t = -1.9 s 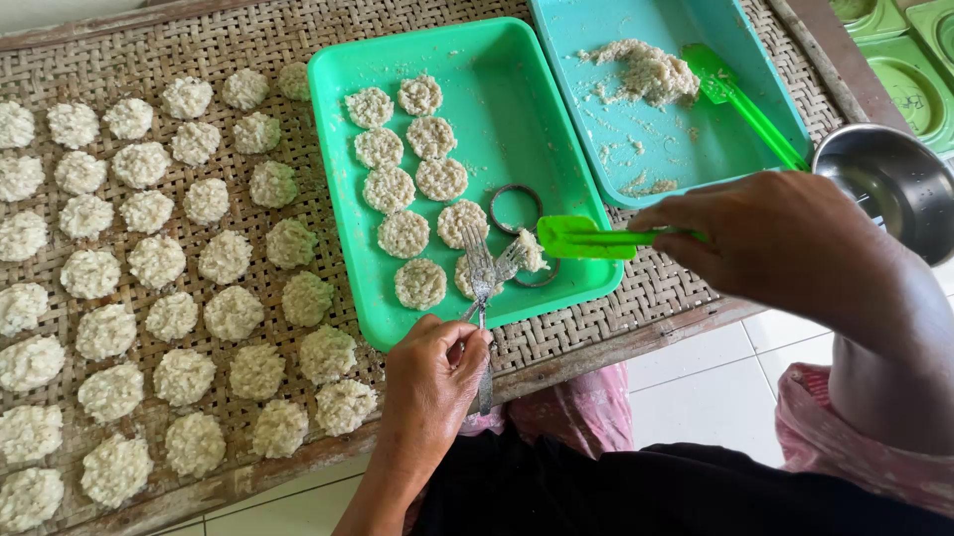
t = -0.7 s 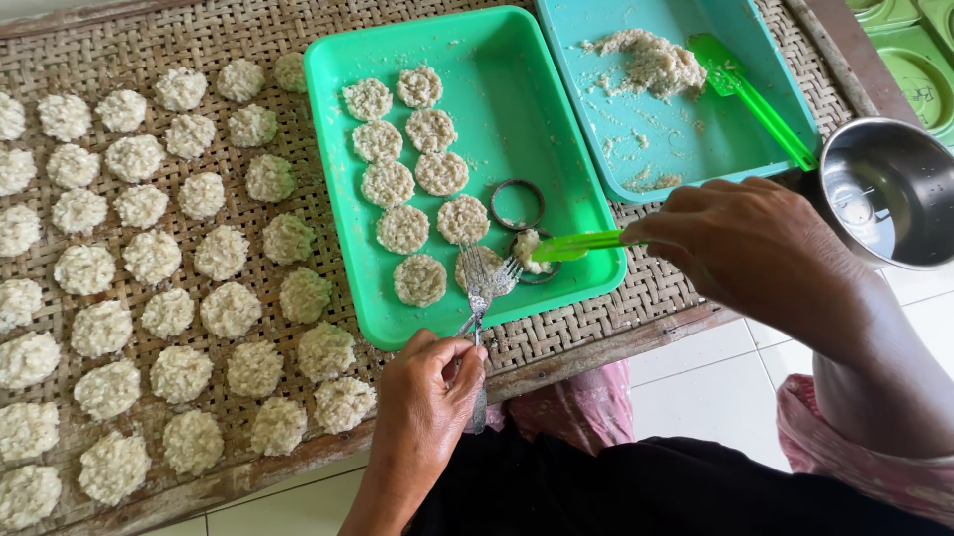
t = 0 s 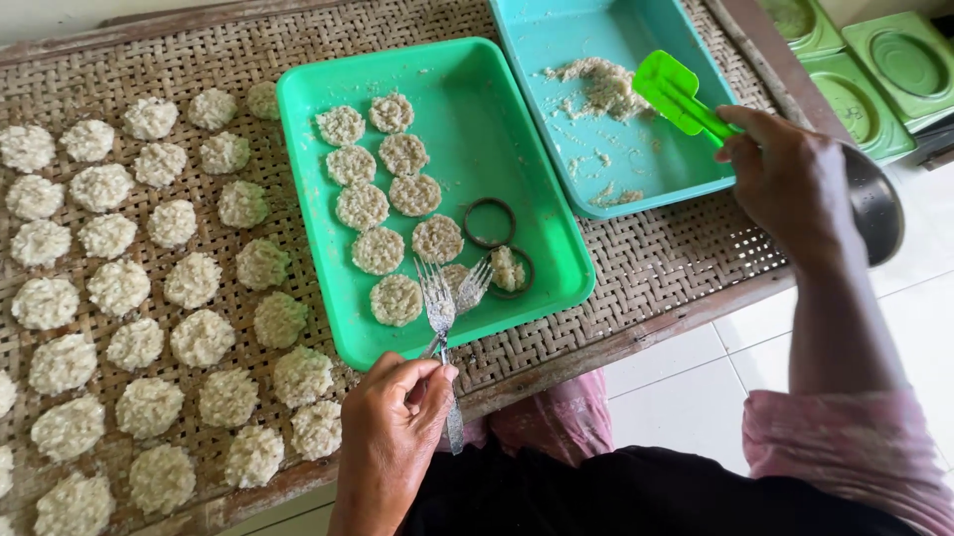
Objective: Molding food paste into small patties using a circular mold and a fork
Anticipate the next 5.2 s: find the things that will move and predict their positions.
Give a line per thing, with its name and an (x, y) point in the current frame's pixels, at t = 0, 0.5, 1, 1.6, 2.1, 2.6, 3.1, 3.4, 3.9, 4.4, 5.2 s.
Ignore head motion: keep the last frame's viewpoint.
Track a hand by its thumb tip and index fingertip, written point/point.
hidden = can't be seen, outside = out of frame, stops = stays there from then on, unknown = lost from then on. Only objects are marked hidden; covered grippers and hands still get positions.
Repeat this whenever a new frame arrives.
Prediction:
lime green spatula with ring handle: (701, 113) (672, 117) (649, 128) (588, 178) (549, 210) (551, 209) (543, 213) (592, 150) (654, 148) stops
metal fork: (444, 345) (445, 352) (446, 360) (410, 299) (464, 273) (459, 276) (450, 292) (433, 303) (417, 306) (456, 327) (613, 266)
metal fork: (440, 337) (442, 342) (441, 347) (399, 284) (446, 273) (442, 275) (439, 284) (423, 289) (442, 267) (486, 278) (432, 294)
left hand: (450, 380)/(443, 383) (451, 384)/(445, 386) (450, 390)/(446, 391) (420, 319)/(410, 320) (464, 293)/(466, 301) (457, 296)/(461, 306) (446, 308)/(454, 317) (442, 325)/(438, 323) (459, 341)/(467, 324) (499, 336)/(501, 318) (427, 322)/(418, 294)
right hand: (746, 139)/(727, 109) (695, 134)/(684, 111) (667, 138)/(653, 121) (632, 187)/(609, 168) (578, 213)/(560, 204) (588, 213)/(566, 203) (581, 214)/(556, 203) (641, 177)/(626, 147) (553, 356)/(529, 311) (547, 345)/(527, 336) (658, 295)/(657, 276)

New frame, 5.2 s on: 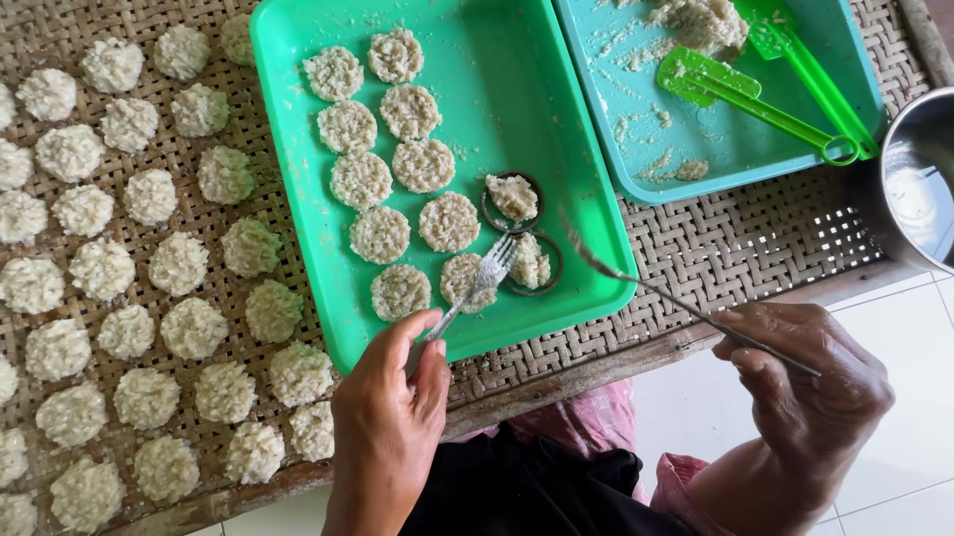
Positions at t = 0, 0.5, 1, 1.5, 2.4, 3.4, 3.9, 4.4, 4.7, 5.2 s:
metal fork: (678, 302) (698, 285) (632, 253) (631, 268) (617, 273) (630, 267) (627, 273) (615, 274) (613, 269) (636, 278)
metal fork: (447, 319) (470, 307) (459, 327) (454, 316) (460, 307) (456, 322) (448, 321) (454, 318) (458, 317) (454, 329)
left hand: (439, 352)/(429, 319) (457, 337)/(457, 310) (440, 361)/(441, 333) (439, 348)/(437, 321) (444, 343)/(441, 315) (445, 352)/(442, 324) (431, 357)/(429, 329) (442, 349)/(439, 322) (443, 353)/(440, 322) (442, 359)/(439, 331)
right hand: (734, 358)/(736, 323) (783, 342)/(783, 315) (681, 276)/(679, 271) (695, 291)/(697, 295) (655, 297)/(652, 300) (674, 289)/(670, 292) (673, 291)/(670, 294) (650, 292)/(648, 299) (647, 291)/(645, 292) (688, 302)/(684, 301)

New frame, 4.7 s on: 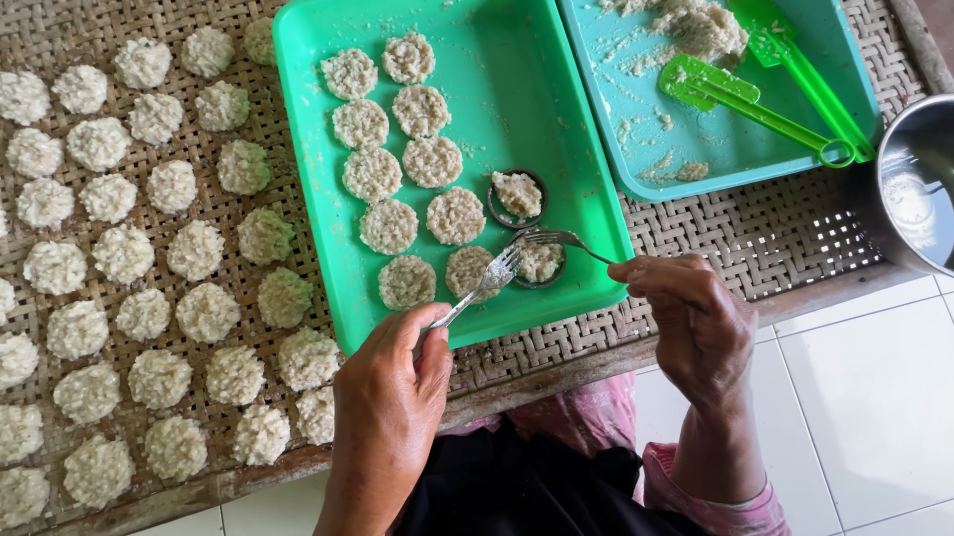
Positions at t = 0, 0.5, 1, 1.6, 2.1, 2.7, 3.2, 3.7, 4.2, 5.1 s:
metal fork: (608, 262) (629, 271) (599, 259) (608, 257) (623, 283) (623, 258) (626, 261) (618, 267) (612, 279) (607, 295)
metal fork: (458, 307) (454, 319) (444, 320) (456, 306) (471, 318) (465, 312) (484, 294) (447, 317) (444, 328) (439, 329)
left hand: (443, 342)/(440, 312) (441, 348)/(439, 322) (431, 350)/(429, 322) (443, 336)/(441, 311) (455, 347)/(455, 319) (454, 339)/(452, 313) (472, 316)/(473, 292) (432, 351)/(429, 321) (433, 353)/(432, 329) (423, 360)/(424, 334)
right hand: (641, 284)/(639, 284) (680, 293)/(675, 292) (636, 270)/(632, 271) (641, 269)/(640, 272) (654, 295)/(649, 294) (660, 261)/(659, 261) (652, 271)/(650, 267) (641, 285)/(635, 279) (640, 291)/(637, 290) (652, 299)/(645, 299)

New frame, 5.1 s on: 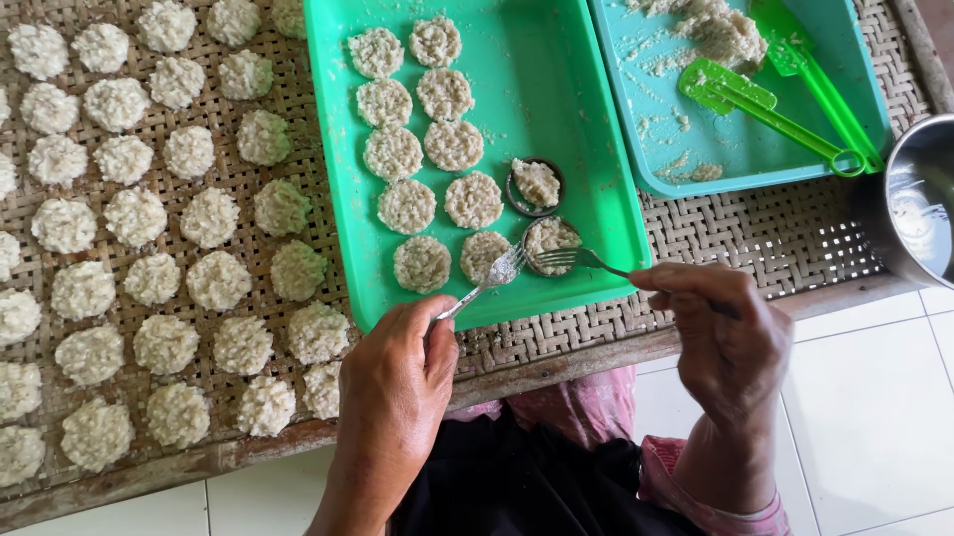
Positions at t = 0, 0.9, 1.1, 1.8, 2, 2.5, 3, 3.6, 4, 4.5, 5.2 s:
metal fork: (632, 277) (639, 255) (630, 259) (634, 275) (652, 255) (658, 257) (652, 252) (659, 226) (601, 225) (627, 215) (625, 222)
metal fork: (462, 302) (466, 301) (464, 300) (472, 302) (483, 301) (496, 292) (501, 289) (474, 272) (480, 256) (475, 244) (469, 246)
left hand: (444, 332)/(446, 306) (449, 329)/(451, 306) (446, 330)/(446, 305) (458, 328)/(461, 302) (469, 323)/(472, 300) (478, 319)/(484, 295) (485, 316)/(488, 293) (458, 300)/(456, 277) (466, 274)/(473, 250) (462, 265)/(468, 240) (452, 272)/(457, 249)
right hand: (677, 283)/(671, 282) (680, 256)/(672, 252) (672, 263)/(660, 257) (675, 277)/(660, 274) (694, 257)/(687, 256) (696, 260)/(686, 259) (684, 259)/(680, 254) (700, 237)/(700, 231) (640, 227)/(620, 228) (670, 214)/(646, 214) (676, 218)/(650, 222)

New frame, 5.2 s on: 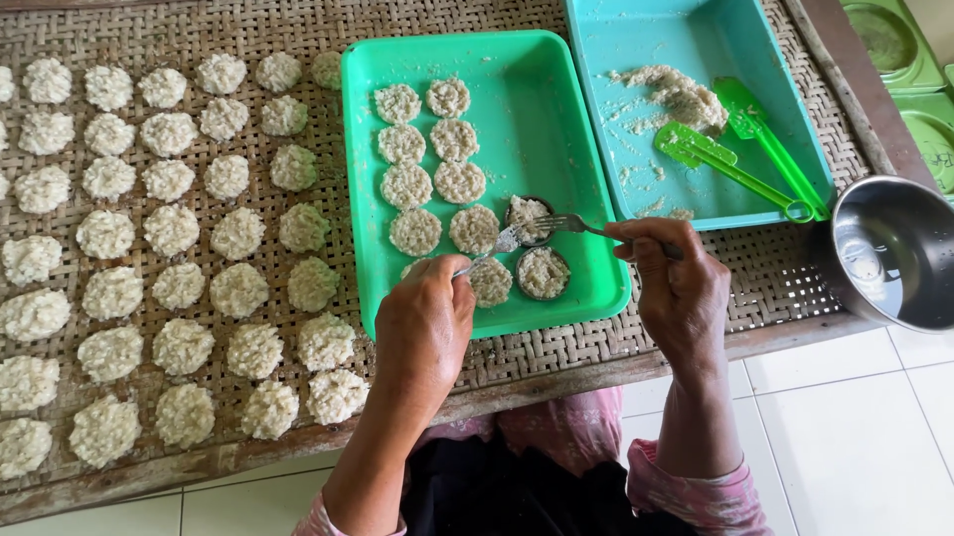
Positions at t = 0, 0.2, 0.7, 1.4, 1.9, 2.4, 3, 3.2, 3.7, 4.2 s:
metal fork: (605, 234) (607, 232) (587, 232) (617, 263) (614, 250) (580, 188) (607, 194) (595, 195) (748, 86) (737, 69)
metal fork: (474, 261) (469, 261) (468, 263) (471, 299) (457, 283) (437, 272) (463, 251) (469, 249) (481, 249) (481, 249)
left hand: (460, 283)/(464, 265) (458, 280)/(464, 263) (457, 278)/(462, 263) (462, 316)/(468, 298) (441, 302)/(449, 285) (422, 292)/(429, 273) (455, 266)/(457, 247) (461, 268)/(465, 248) (466, 276)/(465, 254) (467, 274)/(465, 254)
right hand: (646, 229)/(625, 234) (648, 230)/(627, 232) (627, 226)/(607, 230) (662, 244)/(641, 256) (653, 231)/(630, 240) (620, 164)/(606, 171) (651, 170)/(631, 177) (635, 176)/(613, 180) (799, 63)/(796, 68) (771, 50)/(765, 55)

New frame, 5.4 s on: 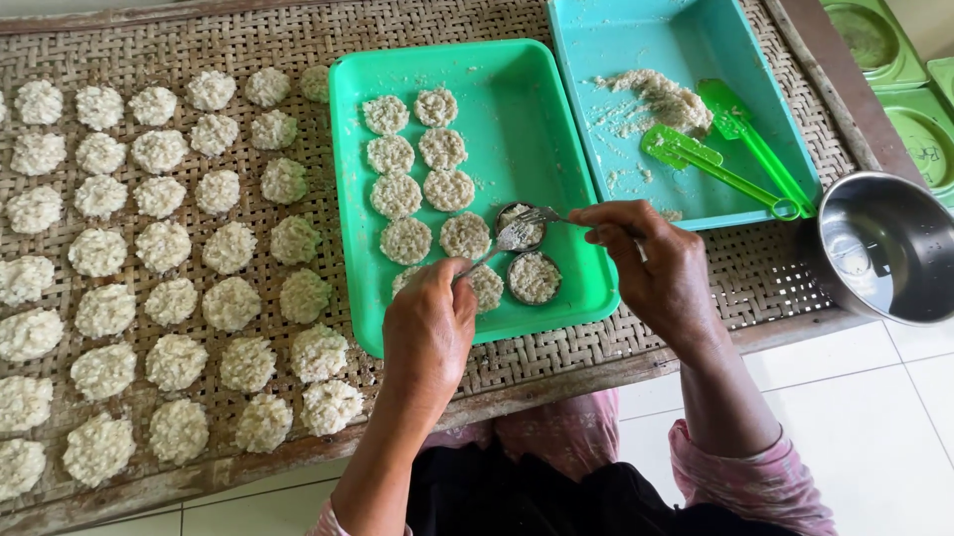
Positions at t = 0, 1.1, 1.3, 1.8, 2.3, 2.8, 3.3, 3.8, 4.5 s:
metal fork: (581, 222) (589, 207) (600, 208) (577, 211) (583, 208) (600, 230) (590, 236) (601, 219) (592, 230)
right hand: (601, 223)/(587, 216) (633, 191)/(613, 196) (651, 192)/(632, 197) (613, 200)/(595, 203) (621, 204)/(604, 208) (633, 222)/(617, 228) (628, 226)/(610, 230) (634, 210)/(618, 214) (627, 219)/(609, 221)

